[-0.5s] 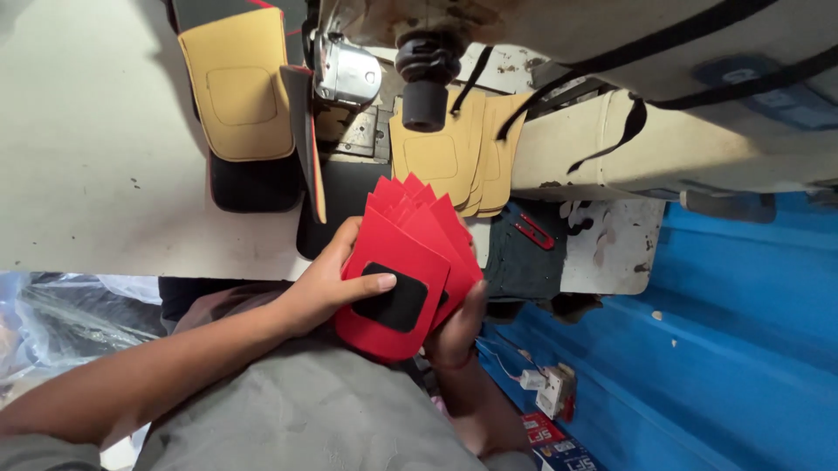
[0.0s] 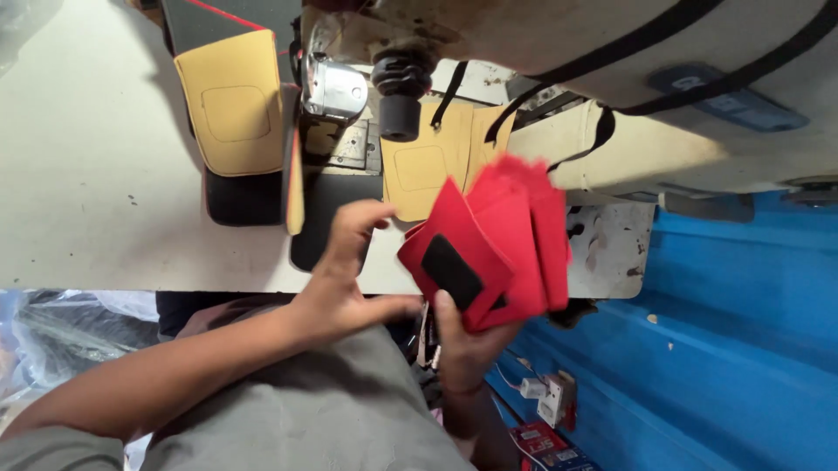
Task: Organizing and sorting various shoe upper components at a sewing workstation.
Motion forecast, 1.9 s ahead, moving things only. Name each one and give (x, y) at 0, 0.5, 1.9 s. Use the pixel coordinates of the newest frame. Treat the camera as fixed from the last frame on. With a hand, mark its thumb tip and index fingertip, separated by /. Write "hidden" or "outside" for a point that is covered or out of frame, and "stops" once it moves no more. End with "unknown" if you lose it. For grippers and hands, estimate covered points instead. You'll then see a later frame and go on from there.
stack of red and yellow shoe tongue pieces: (484, 251) (419, 224) (446, 161)
left hand: (417, 309)/(392, 202) (391, 263)/(419, 223) (424, 175)/(406, 101)
right hand: (435, 299)/(491, 261) (442, 266)/(481, 204) (422, 173)/(443, 131)

